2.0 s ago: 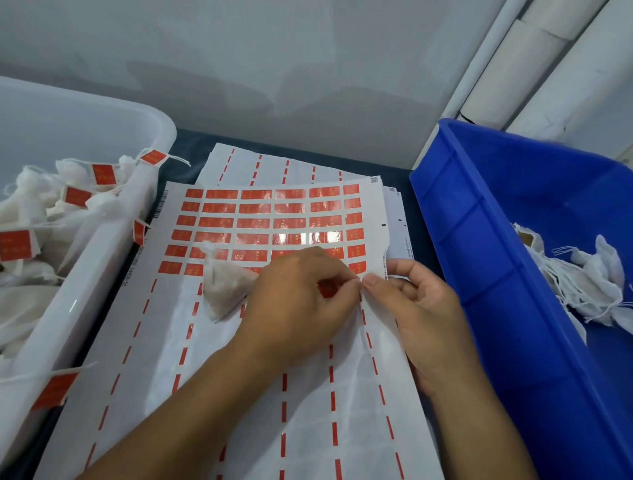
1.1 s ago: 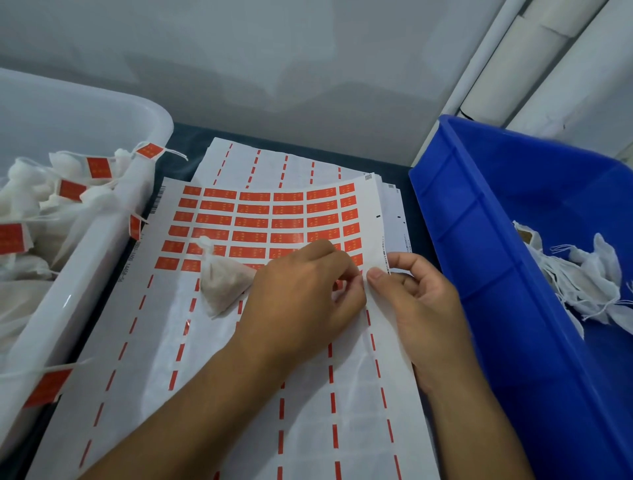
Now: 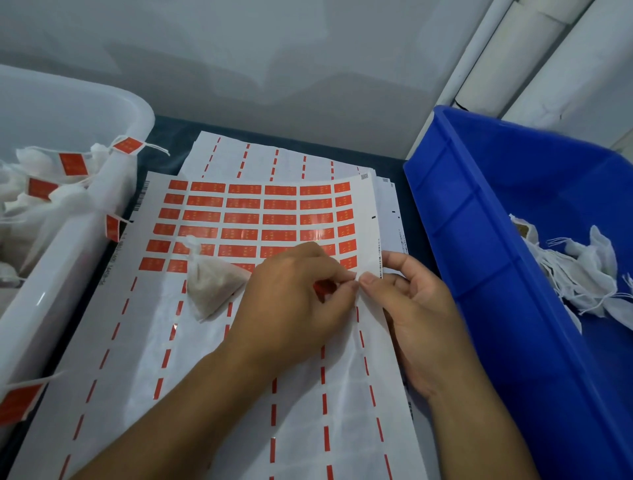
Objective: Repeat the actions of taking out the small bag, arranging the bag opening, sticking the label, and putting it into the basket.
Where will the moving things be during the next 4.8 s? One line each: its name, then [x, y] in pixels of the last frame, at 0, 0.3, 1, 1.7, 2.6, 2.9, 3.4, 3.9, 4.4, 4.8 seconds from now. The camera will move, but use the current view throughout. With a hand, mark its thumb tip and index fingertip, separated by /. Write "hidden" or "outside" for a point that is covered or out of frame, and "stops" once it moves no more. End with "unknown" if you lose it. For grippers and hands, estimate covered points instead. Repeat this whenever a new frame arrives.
sheet of red labels: [253, 320] [253, 318] [255, 320] [254, 321] [256, 321] [254, 319] [256, 322] [239, 324] stops
small white drawstring bag: [211, 282] [211, 282] [211, 282] [211, 282] [211, 282] [211, 282] [211, 282] [211, 282] [211, 282] [231, 283]
red label sticker: [331, 285] [331, 285] [331, 285] [331, 285] [333, 277] [330, 274] [319, 272] [311, 264] [282, 244] [320, 240]
left hand: [357, 279]/[356, 273] [350, 273]/[352, 271] [363, 294]/[357, 267] [361, 294]/[358, 271] [360, 279]/[359, 273] [354, 272]/[352, 272] [340, 265]/[335, 275] [344, 254]/[334, 257] [300, 262]/[297, 237] [219, 239]/[199, 206]
right hand: [367, 271]/[369, 254] [367, 269]/[369, 253] [359, 275]/[372, 250] [356, 276]/[368, 252] [357, 269]/[362, 257] [365, 266]/[363, 257] [368, 274]/[378, 259] [376, 257]/[380, 234] [318, 253]/[321, 248] [349, 257]/[356, 246]

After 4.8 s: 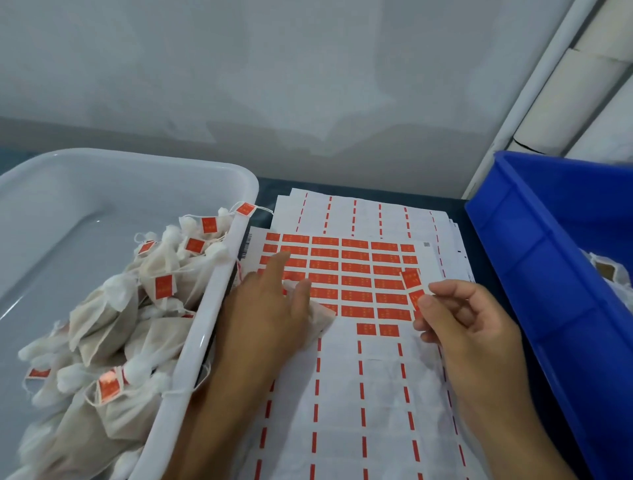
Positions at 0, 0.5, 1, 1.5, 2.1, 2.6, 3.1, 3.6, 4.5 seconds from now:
small white drawstring bag: [316, 318] [338, 342] [352, 357] [361, 362] [363, 365] [362, 358] [362, 351] [347, 340] hidden
red label sticker: [414, 288] [405, 295] [390, 308] [365, 327] [368, 326] [383, 323] [401, 303] [395, 304] [400, 313]
left hand: [309, 280]/[292, 252] [343, 303]/[357, 295] [361, 318]/[395, 295] [372, 343]/[401, 298] [390, 328]/[389, 262] [399, 343]/[401, 272] [416, 332]/[414, 311] [398, 317]/[391, 302] [400, 318]/[395, 307]
right hand: [429, 298]/[432, 289] [424, 305]/[417, 297] [404, 308]/[408, 303] [379, 327]/[405, 332] [387, 327]/[390, 290] [403, 308]/[398, 310] [422, 301]/[437, 289] [417, 305]/[431, 294] [413, 304]/[407, 308]

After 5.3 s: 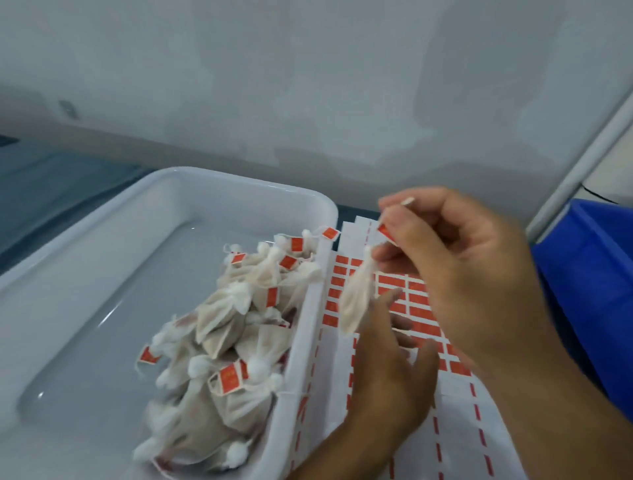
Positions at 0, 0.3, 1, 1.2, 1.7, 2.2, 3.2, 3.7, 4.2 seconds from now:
small white drawstring bag: [356, 297] [242, 282] [235, 342] stops
red label sticker: [388, 232] [252, 241] [243, 339] stops
right hand: [397, 209]/[384, 213] [253, 222]/[239, 223] unknown

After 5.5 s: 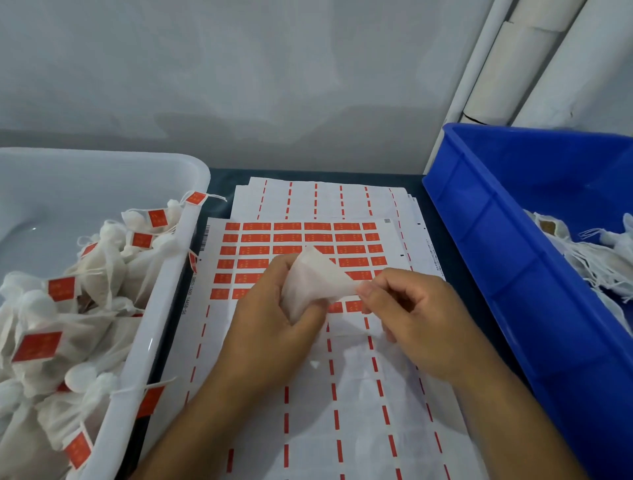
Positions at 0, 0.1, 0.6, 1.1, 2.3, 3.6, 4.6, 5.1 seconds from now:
small white drawstring bag: [315, 282] [322, 286] [332, 304] [344, 307] [297, 263] [341, 337] [350, 322] [359, 305]
left hand: [340, 301]/[320, 262] [340, 304]/[326, 270] [346, 319]/[353, 303] [362, 329]/[352, 313] [287, 278]/[314, 298] [317, 310]/[342, 351] [346, 323]/[362, 329] [357, 304]/[357, 307]
right hand: [365, 285]/[361, 306] [368, 273]/[361, 304] [393, 249]/[378, 276] [410, 244]/[390, 265] [356, 287]/[332, 283] [339, 329]/[335, 313] [352, 312]/[345, 304] [353, 283]/[347, 284]

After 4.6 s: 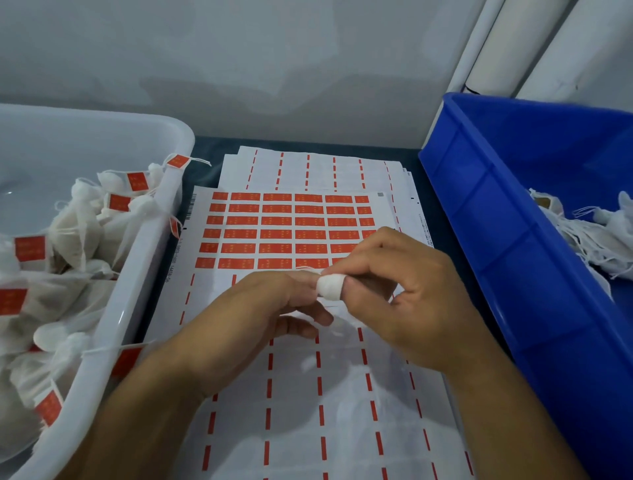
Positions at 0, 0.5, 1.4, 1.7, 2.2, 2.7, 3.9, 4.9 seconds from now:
small white drawstring bag: [334, 289] [344, 270] [350, 290] [349, 290] [341, 289] [332, 291] [338, 287] [325, 285]
left hand: [330, 290]/[347, 297] [340, 268]/[341, 273] [321, 254]/[309, 257] [317, 259]/[318, 262] [308, 240]/[325, 268] [304, 254]/[313, 267] [293, 240]/[309, 250] [272, 229]/[290, 234]
right hand: [336, 279]/[330, 271] [338, 249]/[332, 249] [337, 255]/[313, 256] [333, 251]/[316, 251] [334, 257]/[316, 263] [310, 272]/[323, 273] [297, 270]/[291, 253] [292, 281]/[289, 259]

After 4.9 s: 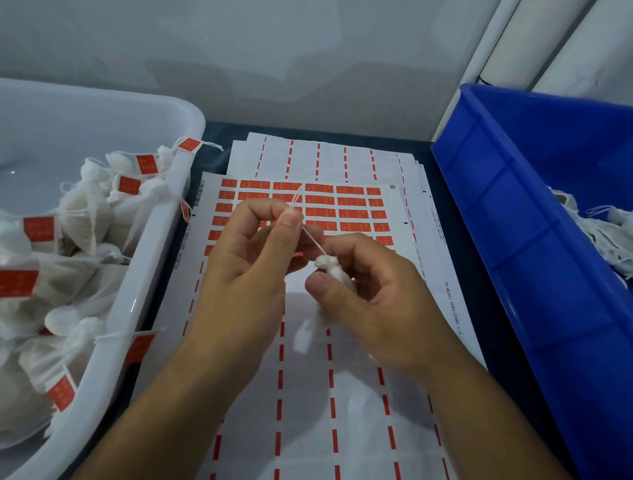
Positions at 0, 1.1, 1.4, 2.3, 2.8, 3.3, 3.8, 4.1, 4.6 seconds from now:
small white drawstring bag: [338, 277] [285, 260] [270, 255] [234, 260] stops
left hand: [292, 216]/[309, 223] [241, 189]/[245, 193] [314, 228]/[292, 192] [354, 272]/[343, 248] [341, 256]/[339, 254] [349, 263]/[350, 260] [344, 253]/[337, 260] [361, 263]/[351, 250] [359, 267]/[355, 256]
right hand: [310, 271]/[305, 249] [404, 237]/[413, 224] [387, 258]/[381, 248] [359, 252]/[355, 233] [363, 254]/[364, 233] [358, 254]/[357, 230] [369, 250]/[370, 229] [369, 250]/[369, 227] [367, 254]/[368, 232]

